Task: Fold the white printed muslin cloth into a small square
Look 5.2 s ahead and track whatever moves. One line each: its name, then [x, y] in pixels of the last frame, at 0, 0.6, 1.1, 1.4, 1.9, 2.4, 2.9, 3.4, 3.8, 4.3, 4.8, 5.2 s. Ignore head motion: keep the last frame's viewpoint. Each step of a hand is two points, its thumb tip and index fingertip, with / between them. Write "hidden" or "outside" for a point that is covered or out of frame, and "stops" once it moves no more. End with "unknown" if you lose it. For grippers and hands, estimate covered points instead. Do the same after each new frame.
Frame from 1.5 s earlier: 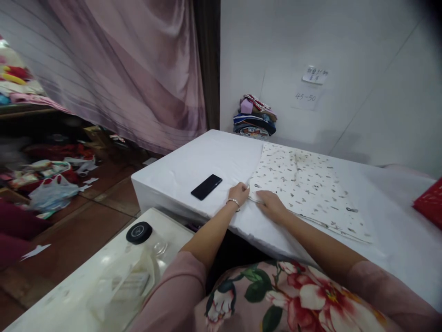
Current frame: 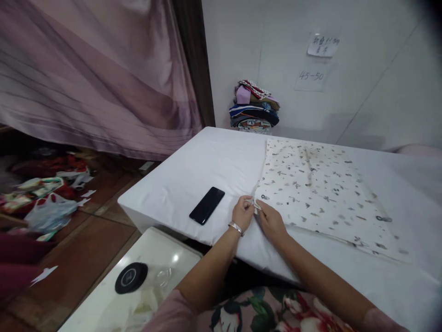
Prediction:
white printed muslin cloth: [316, 186] [325, 190] [324, 191] [326, 190] [318, 186] [315, 183] [317, 183] [320, 184] [318, 185] [323, 186] stops
left hand: [253, 206]/[252, 199] [253, 205]/[252, 200] [257, 209]/[253, 200] [257, 210]/[254, 200] [255, 206]/[252, 200] [253, 203]/[246, 197] [253, 202]/[246, 197] [251, 202]/[246, 196] [253, 202]/[247, 196] [260, 210]/[256, 202] [273, 213]/[275, 208] [317, 231]/[318, 230]
right hand: [259, 210]/[253, 202] [258, 212]/[251, 202] [258, 212]/[252, 201] [258, 212]/[252, 201] [257, 216]/[249, 203] [388, 250]/[383, 239] [399, 243]/[407, 257] [393, 244]/[416, 259] [393, 249]/[408, 263] [420, 257]/[425, 263] [403, 254]/[396, 251] [362, 242]/[352, 238]

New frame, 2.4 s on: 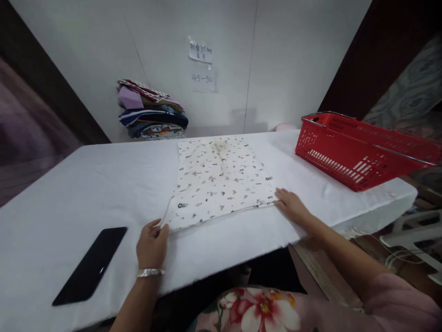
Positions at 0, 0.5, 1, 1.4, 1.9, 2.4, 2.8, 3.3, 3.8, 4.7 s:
left hand: [166, 225]/[160, 222] [167, 224]/[160, 221] [165, 225]/[159, 221] [166, 225]/[159, 221] [177, 228]/[172, 221] [190, 224]/[191, 218] [234, 216]/[235, 214] [231, 209]/[233, 212] [229, 206]/[232, 205] [252, 205]/[252, 209]
right hand: [276, 202]/[273, 195] [280, 193]/[284, 200] [277, 196]/[286, 199] [278, 199]/[285, 204] [289, 196]/[291, 199] [281, 200]/[278, 200] [261, 206]/[257, 206] [263, 204]/[259, 204] [259, 200]/[255, 201] [260, 200]/[255, 199]

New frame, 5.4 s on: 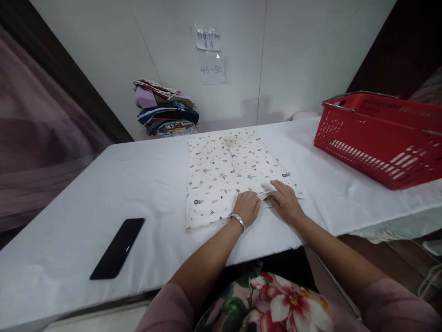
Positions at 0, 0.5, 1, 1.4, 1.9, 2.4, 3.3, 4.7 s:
left hand: [259, 201]/[260, 204] [261, 205]/[261, 205] [263, 205]/[268, 200] [265, 198]/[261, 206] [260, 197]/[261, 187] [262, 207]/[262, 203] [258, 202]/[261, 198] [261, 205]/[260, 207]
right hand: [272, 198]/[268, 195] [276, 199]/[273, 201] [278, 202]/[274, 205] [277, 202]/[274, 205] [276, 205]/[270, 208] [276, 202]/[274, 204] [269, 201]/[266, 200] [295, 195]/[289, 191]

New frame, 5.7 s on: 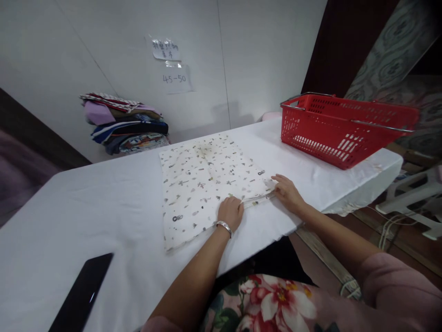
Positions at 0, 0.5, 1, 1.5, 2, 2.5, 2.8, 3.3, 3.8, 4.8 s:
left hand: [241, 204]/[241, 208] [241, 204]/[241, 208] [244, 206]/[244, 208] [256, 203]/[261, 198] [258, 199]/[258, 201] [257, 201]/[260, 195] [256, 200]/[258, 198] [251, 197]/[254, 194] [252, 202]/[256, 199] [233, 211]/[242, 209]
right hand: [276, 191]/[275, 193] [266, 196]/[261, 195] [273, 200]/[269, 200] [270, 198]/[266, 199] [273, 196]/[266, 193] [281, 190]/[275, 189] [280, 191]/[275, 191] [273, 183]/[268, 184] [281, 194]/[272, 191] [288, 199]/[278, 196]

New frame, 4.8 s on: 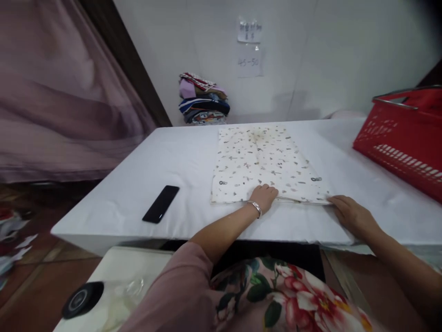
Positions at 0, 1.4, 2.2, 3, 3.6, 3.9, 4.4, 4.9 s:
left hand: [269, 195]/[277, 197] [256, 195]/[255, 198] [251, 197]/[254, 199] [253, 196]/[253, 197] [251, 195]/[253, 197] [251, 196]/[254, 198] [255, 200]/[254, 200] [257, 201]/[255, 198]
right hand: [336, 209]/[323, 201] [276, 198]/[272, 199] [276, 200]/[270, 199] [275, 201]/[270, 199] [277, 195]/[271, 195] [277, 196]/[271, 195] [276, 201]/[271, 199] [278, 196]/[270, 195]

